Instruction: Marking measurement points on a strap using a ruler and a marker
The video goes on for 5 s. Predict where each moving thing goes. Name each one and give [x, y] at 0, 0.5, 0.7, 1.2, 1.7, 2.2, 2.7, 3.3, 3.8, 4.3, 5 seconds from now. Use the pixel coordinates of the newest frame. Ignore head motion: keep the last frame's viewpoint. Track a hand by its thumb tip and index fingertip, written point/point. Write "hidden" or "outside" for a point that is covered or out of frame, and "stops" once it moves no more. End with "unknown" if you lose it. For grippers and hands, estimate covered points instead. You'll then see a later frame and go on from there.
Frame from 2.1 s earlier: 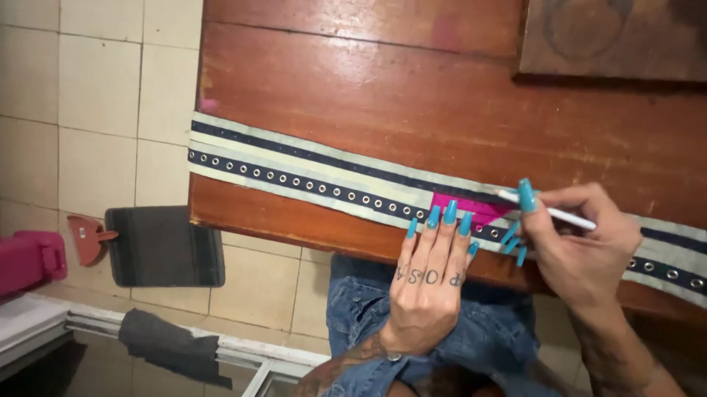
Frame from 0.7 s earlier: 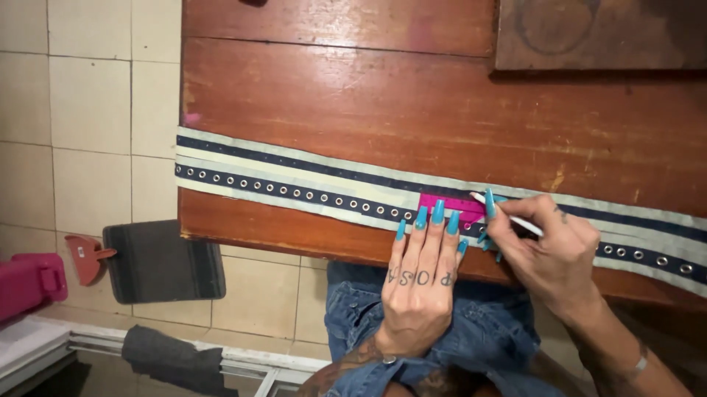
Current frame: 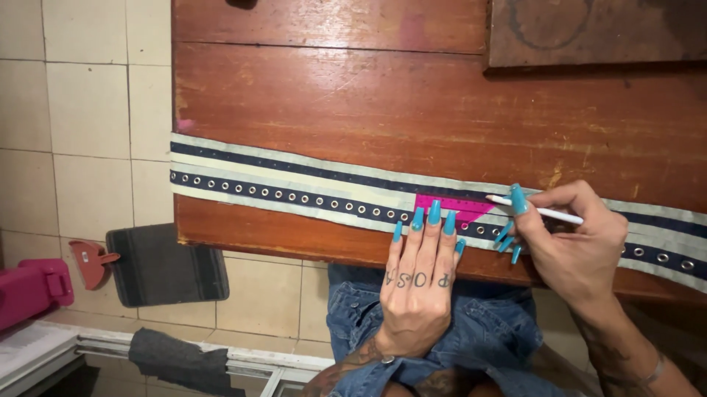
pink triangular ruler: [447, 210] [448, 209] [449, 210] [454, 213] [513, 221] [531, 217] [524, 215] [447, 211] [441, 207] stops
white marking pencil: [534, 210] [527, 213] [522, 218] [653, 197] [661, 206] [684, 236] [706, 236] outside [585, 195] [555, 187] [553, 187]
left hand: [459, 247]/[450, 228] [461, 248]/[451, 227] [464, 251]/[452, 229] [467, 254]/[456, 233] [527, 269]/[516, 244] [548, 258]/[534, 240] [534, 265]/[526, 237] [461, 260]/[452, 233] [452, 255]/[442, 228] [451, 248]/[442, 228] [452, 248]/[442, 226]
right hand: [518, 196]/[531, 202] [510, 206]/[523, 210] [508, 215]/[522, 216] [649, 175]/[662, 204] [657, 184]/[669, 203] [681, 227]/[696, 232] outside outside/[706, 193] [593, 189]/[600, 196] [559, 176]/[564, 184] [556, 175]/[561, 183]

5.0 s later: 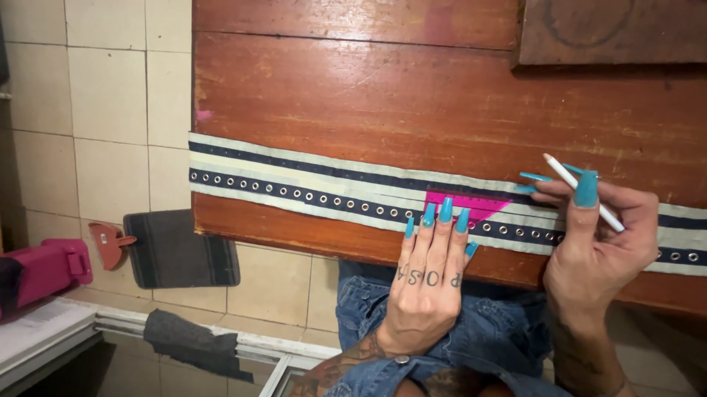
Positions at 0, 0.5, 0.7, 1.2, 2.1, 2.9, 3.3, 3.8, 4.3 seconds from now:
pink triangular ruler: [461, 206] [460, 206] [458, 206] [446, 205] [439, 205] [453, 207] stops
white marking pencil: [583, 193] [618, 193] [604, 197] [489, 197] [480, 207] [509, 201] [506, 200] [500, 210] [551, 198]
right hand: [587, 181]/[591, 190] [626, 180]/[631, 191] [597, 176]/[611, 190] [475, 189]/[484, 196] [470, 204]/[488, 204] [495, 192]/[500, 198] [491, 192]/[496, 198] [488, 208]/[498, 202] [537, 181]/[546, 196]

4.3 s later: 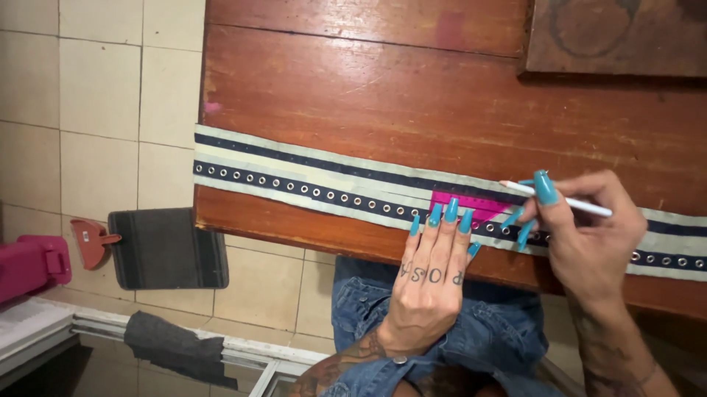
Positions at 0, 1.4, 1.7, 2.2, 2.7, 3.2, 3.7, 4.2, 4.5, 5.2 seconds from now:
white marking pencil: [556, 197] [573, 199] [542, 214] [519, 211] [552, 212] [531, 204] [533, 212] [564, 210] [552, 212] [538, 218]
right hand: [542, 181]/[551, 195] [559, 184]/[573, 196] [527, 209]/[537, 210] [506, 217]/[516, 208] [536, 207]/[551, 205] [518, 195]/[522, 203] [520, 207]/[521, 203] [550, 193]/[558, 215] [538, 200]/[543, 211] [520, 213]/[530, 211]

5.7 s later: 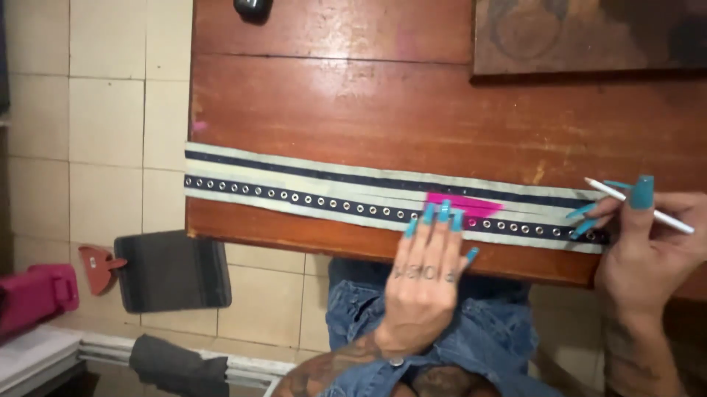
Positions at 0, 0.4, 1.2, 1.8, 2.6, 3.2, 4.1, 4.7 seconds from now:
pink triangular ruler: [458, 207] [509, 211] [490, 200] [424, 191] [425, 192] [425, 190] [426, 192] [414, 192]
white marking pencil: [638, 206] [614, 229] [590, 235] [481, 217] [478, 216] [478, 215] [552, 191] [450, 178]
left hand: [471, 256]/[459, 229] [522, 254]/[510, 232] [507, 246]/[494, 222] [437, 239]/[426, 214] [436, 235]/[427, 211] [437, 233]/[429, 211] [435, 234]/[426, 214] [430, 233]/[420, 212]
right hand: [648, 184]/[644, 202] [601, 221]/[609, 225] [580, 239]/[580, 226] [467, 238]/[464, 213] [455, 240]/[459, 212] [455, 238]/[459, 212] [558, 183]/[563, 178] [447, 170]/[450, 173]

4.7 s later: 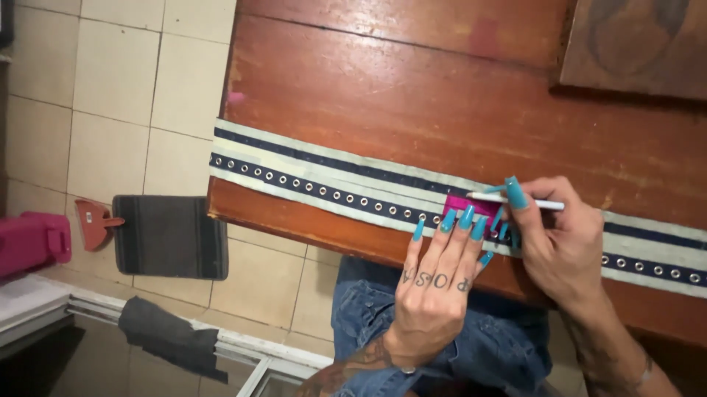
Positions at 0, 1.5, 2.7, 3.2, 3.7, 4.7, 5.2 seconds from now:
white marking pencil: [515, 201] [536, 206] [563, 205] [554, 214] [544, 218] [571, 221] [563, 223]
right hand: [514, 192]/[514, 195] [529, 196]/[527, 202] [557, 192]/[557, 202] [544, 205]/[542, 209] [533, 211]/[533, 210] [560, 212]/[558, 214] [554, 213]/[553, 214]

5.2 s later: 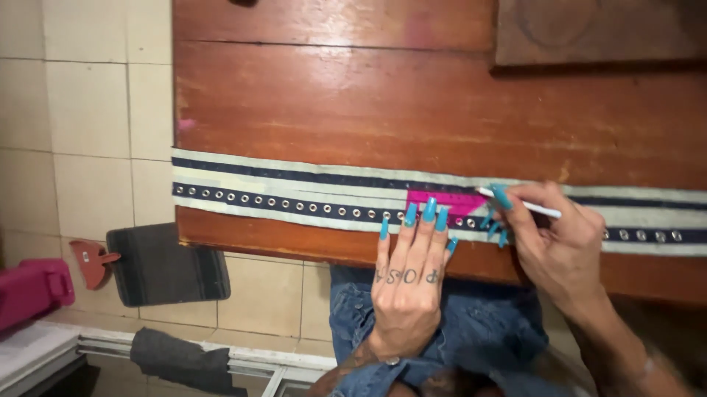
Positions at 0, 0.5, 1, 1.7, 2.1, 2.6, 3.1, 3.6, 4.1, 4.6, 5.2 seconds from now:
pink triangular ruler: [441, 204] [472, 219] [485, 222] [473, 220] [464, 217] [464, 216] [466, 217] [468, 217] [465, 219] [458, 217] [451, 216]
white marking pencil: [518, 203] [666, 224] [641, 248] [525, 238] [514, 234] [513, 231] [538, 235] [600, 237] [587, 217] [497, 201] [487, 211]
navy and pale striped strap with eyelets: [431, 205] [431, 205] [454, 218] [451, 218] [443, 215] stops
left hand: [451, 250]/[444, 228] [477, 270]/[469, 243] [491, 274]/[485, 247] [493, 269]/[481, 243] [489, 265]/[471, 240] [489, 265]/[471, 240] [489, 264]/[468, 240] [489, 265]/[470, 242] [486, 267]/[467, 244] stops
right hand: [508, 195]/[508, 196] [668, 213]/[664, 209] [643, 246]/[627, 235] [516, 257]/[507, 235] [509, 255]/[494, 231] [511, 255]/[495, 229] [515, 251]/[517, 225] [578, 243]/[591, 215] [597, 215]/[570, 205] [496, 191]/[487, 197] [480, 208]/[481, 204]

